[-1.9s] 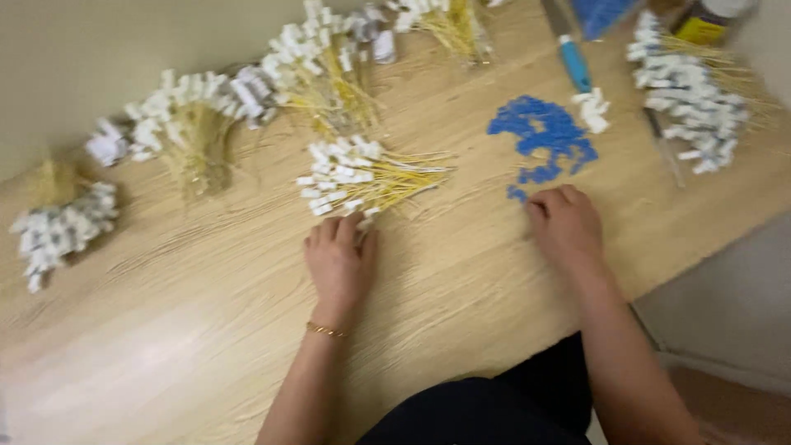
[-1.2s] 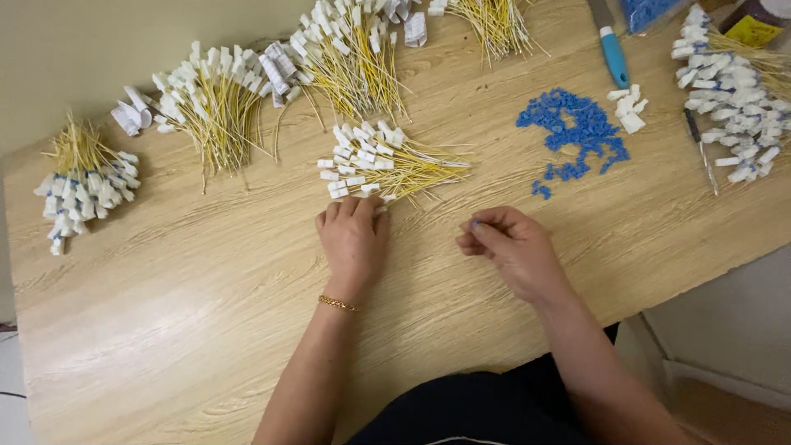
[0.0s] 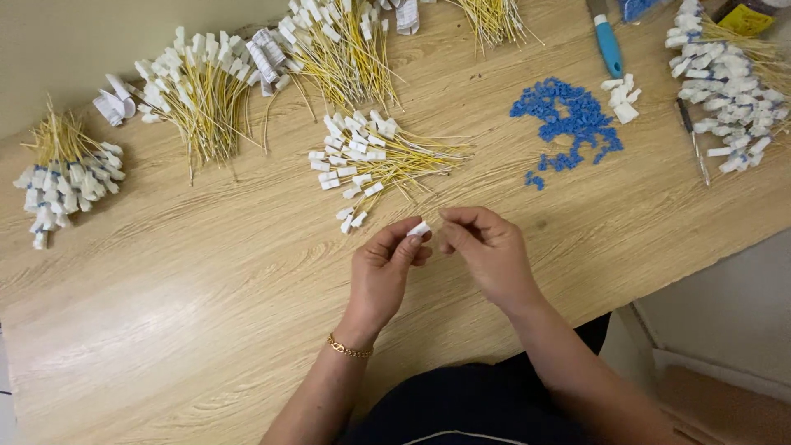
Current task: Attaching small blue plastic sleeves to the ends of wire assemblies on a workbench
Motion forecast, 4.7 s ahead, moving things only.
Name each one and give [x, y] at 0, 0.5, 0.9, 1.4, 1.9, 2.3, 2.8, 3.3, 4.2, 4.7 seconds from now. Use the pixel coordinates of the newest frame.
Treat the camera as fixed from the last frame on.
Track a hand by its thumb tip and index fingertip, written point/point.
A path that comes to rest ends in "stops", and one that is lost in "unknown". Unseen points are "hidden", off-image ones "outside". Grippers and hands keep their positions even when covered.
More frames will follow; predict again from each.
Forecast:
yellow wire assembly with white connector: [419, 230] [427, 233] [425, 226] [418, 250] [413, 256] stops
yellow wire assembly with white connector: hidden hidden hidden hidden hidden hidden [353, 192] [352, 182] [405, 204] [413, 199]
small blue plastic sleeve: [446, 218] [439, 222] [432, 225] [427, 244] [418, 249] stops
small blue plastic sleeve: hidden hidden hidden hidden hidden [521, 173] [520, 169] hidden hidden [421, 193]
left hand: [416, 237]/[417, 219] [426, 242]/[426, 223] [423, 234]/[423, 217] [413, 249]/[407, 237] [366, 229]/[354, 213] [377, 201]/[368, 185] [357, 195]/[354, 184] [355, 195]/[352, 183] [414, 210]/[410, 188] [413, 209]/[412, 190]
right hand: [446, 227]/[445, 217] [439, 225]/[438, 219] [435, 236]/[430, 217] [537, 194]/[544, 186] [523, 181]/[530, 176] [520, 179]/[529, 175] [523, 172]/[531, 170] [454, 171]/[456, 159] [417, 194]/[422, 188] [423, 203]/[421, 187]

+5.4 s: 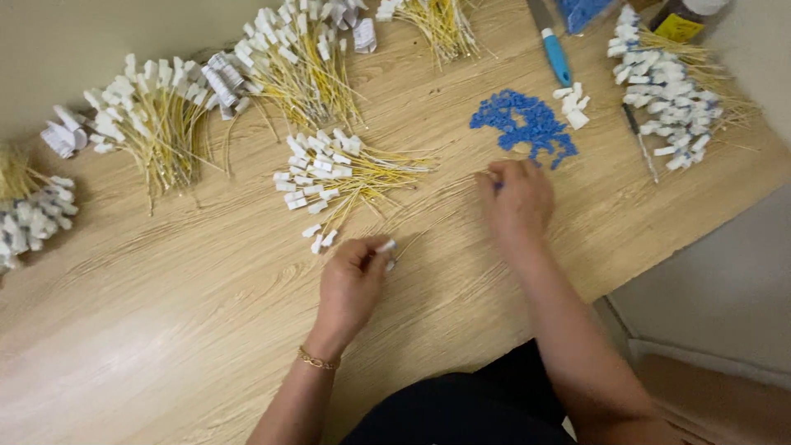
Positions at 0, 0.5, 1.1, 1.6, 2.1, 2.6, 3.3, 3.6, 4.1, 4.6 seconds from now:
yellow wire assembly with white connector: hidden [332, 238] [341, 206] [376, 219] [381, 218] [381, 234] [369, 276] stops
yellow wire assembly with white connector: hidden hidden hidden hidden hidden hidden hidden [295, 226] [278, 219] [334, 229]
small blue plastic sleeve: hidden hidden [390, 203] [389, 207] [387, 212] [385, 229] [374, 269] stops
left hand: [393, 254]/[390, 241] [337, 246]/[327, 232] [337, 215]/[335, 202] [378, 230]/[372, 207] [375, 229]/[373, 208] [383, 243]/[383, 228] [301, 231]/[303, 214] [297, 233]/[297, 218] [280, 226]/[283, 207] [330, 237]/[330, 218]
right hand: [482, 178]/[493, 172] [486, 174]/[494, 174] [393, 207]/[392, 198] [383, 210]/[381, 206] [390, 223]/[382, 203] [395, 257]/[384, 225] [522, 211]/[523, 194] [502, 197]/[507, 190] [514, 185]/[507, 177] [495, 166]/[505, 169]

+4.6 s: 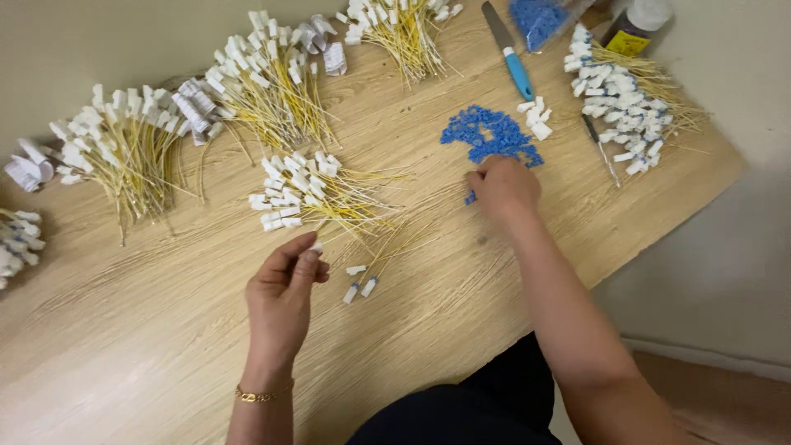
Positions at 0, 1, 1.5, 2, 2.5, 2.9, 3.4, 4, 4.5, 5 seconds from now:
yellow wire assembly with white connector: [315, 247] [358, 237] [365, 236] [368, 240] [365, 244] [346, 286] stops
yellow wire assembly with white connector: hidden hidden hidden hidden hidden hidden hidden hidden [327, 238] [352, 245]
small blue plastic sleeve: hidden [378, 227] [372, 229] [371, 234] [368, 243] [363, 258] [356, 279] [356, 279] hidden hidden
small blue plastic sleeve: hidden hidden hidden hidden hidden hidden hidden [430, 219] [348, 240] [357, 240]
left hand: [310, 256]/[310, 237] [355, 245]/[351, 229] [365, 246]/[362, 232] [366, 248]/[364, 240] [359, 253]/[357, 242] [343, 274]/[344, 260] [307, 266]/[282, 253] [297, 225]/[292, 219] [333, 249]/[326, 230] [354, 254]/[353, 236]
right hand: [469, 177]/[479, 179] [374, 236]/[373, 220] [371, 230]/[368, 224] [376, 242]/[368, 230] [400, 240]/[392, 226] [466, 201]/[474, 199] [458, 207]/[465, 206] [431, 219]/[431, 212] [350, 244]/[349, 235] [359, 247]/[353, 233]

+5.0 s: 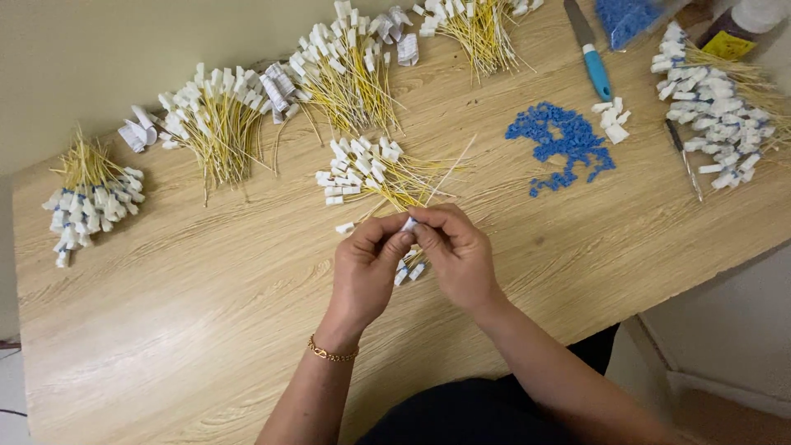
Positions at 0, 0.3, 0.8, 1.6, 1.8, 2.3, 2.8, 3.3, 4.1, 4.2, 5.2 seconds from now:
yellow wire assembly with white connector: [409, 225] [413, 230] [390, 261] [390, 261] [390, 261] [390, 261] [390, 261] hidden hidden hidden hidden
yellow wire assembly with white connector: hidden hidden hidden hidden hidden [368, 199] [390, 213] [403, 212] [426, 219] [425, 219] [391, 272]
small blue plastic sleeve: [414, 220] [416, 225] [398, 257] hidden hidden hidden hidden hidden hidden hidden hidden
small blue plastic sleeve: hidden hidden hidden hidden hidden hidden hidden [490, 177] [431, 214] [430, 214] hidden
left hand: [411, 232]/[411, 215] [415, 234]/[416, 219] [385, 238]/[385, 221] [395, 159]/[394, 153] [388, 151]/[388, 143] [368, 201]/[374, 192] [387, 216]/[390, 205] [403, 218]/[403, 204] [430, 225]/[428, 207] [428, 226]/[426, 206] [384, 158]/[392, 149]
right hand: [417, 226]/[413, 212] [424, 234]/[414, 216] [494, 224]/[491, 204] [551, 204]/[554, 191] [540, 201]/[544, 192] [532, 178]/[541, 180] [521, 178]/[537, 180] [492, 184]/[497, 183] [437, 218]/[430, 207] [436, 220]/[429, 208] [540, 222]/[539, 205]

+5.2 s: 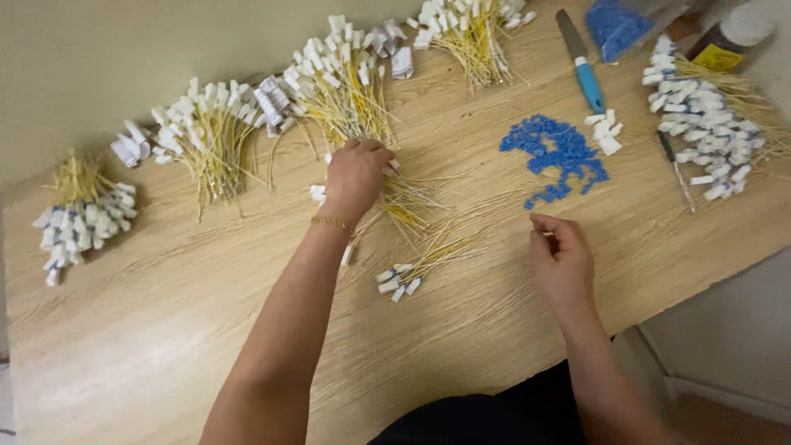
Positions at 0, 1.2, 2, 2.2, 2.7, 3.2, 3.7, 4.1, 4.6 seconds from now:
yellow wire assembly with white connector: hidden [380, 208] [429, 232] [431, 235] [424, 243] [404, 261] [385, 278] [385, 278] hidden
yellow wire assembly with white connector: hidden [397, 162] [397, 162] [397, 162] [397, 162] [397, 162] [397, 162] [397, 163] [416, 192]
small blue plastic sleeve: hidden hidden [436, 226] [434, 230] [430, 242] hidden hidden hidden hidden
left hand: [379, 171]/[388, 162] [390, 212]/[391, 201] [437, 244]/[437, 227] [440, 245]/[442, 228] [430, 251]/[435, 236] [415, 268]/[410, 245] [391, 160]/[397, 156] [394, 170]/[394, 162] [420, 202]/[417, 180]
right hand: [537, 235]/[536, 218] [529, 194]/[537, 196] [438, 225]/[437, 221] [442, 226]/[438, 223] [439, 250]/[431, 238] [539, 221]/[542, 211] [533, 190]/[541, 188] [535, 184]/[540, 189] [458, 210]/[455, 197]

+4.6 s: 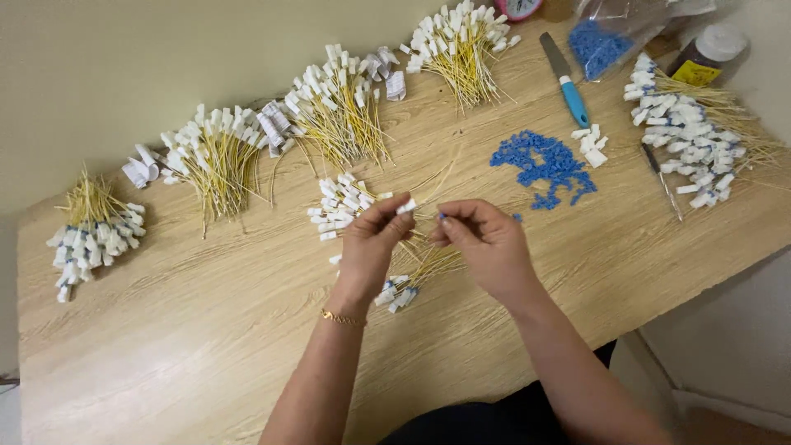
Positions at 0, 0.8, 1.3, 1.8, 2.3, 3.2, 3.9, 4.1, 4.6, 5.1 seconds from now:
yellow wire assembly with white connector: [405, 206] [426, 236] [427, 235] [425, 236] [405, 292] hidden hidden hidden hidden hidden
yellow wire assembly with white connector: hidden hidden hidden hidden hidden hidden [398, 200] [407, 209] [423, 225] [424, 227]
small blue plastic sleeve: [441, 215] [434, 227] [431, 229] [427, 232] hidden hidden hidden hidden hidden hidden
small blue plastic sleeve: hidden hidden hidden hidden hidden [513, 220] [456, 218] [431, 217] [427, 215] [427, 224]
left hand: [410, 216]/[407, 195] [429, 248]/[423, 224] [421, 243]/[422, 224] [412, 244]/[414, 227] [395, 281]/[402, 270] [391, 201]/[387, 195] [400, 195]/[400, 178] [406, 209]/[404, 192] [424, 236]/[416, 213] [422, 236]/[416, 217]
right hand: [445, 223]/[442, 211] [437, 231]/[433, 222] [435, 236]/[429, 222] [433, 246]/[423, 227] [523, 222]/[528, 215] [519, 224]/[512, 217] [455, 221]/[457, 208] [437, 221]/[433, 211] [433, 218]/[428, 207] [435, 231]/[429, 213]

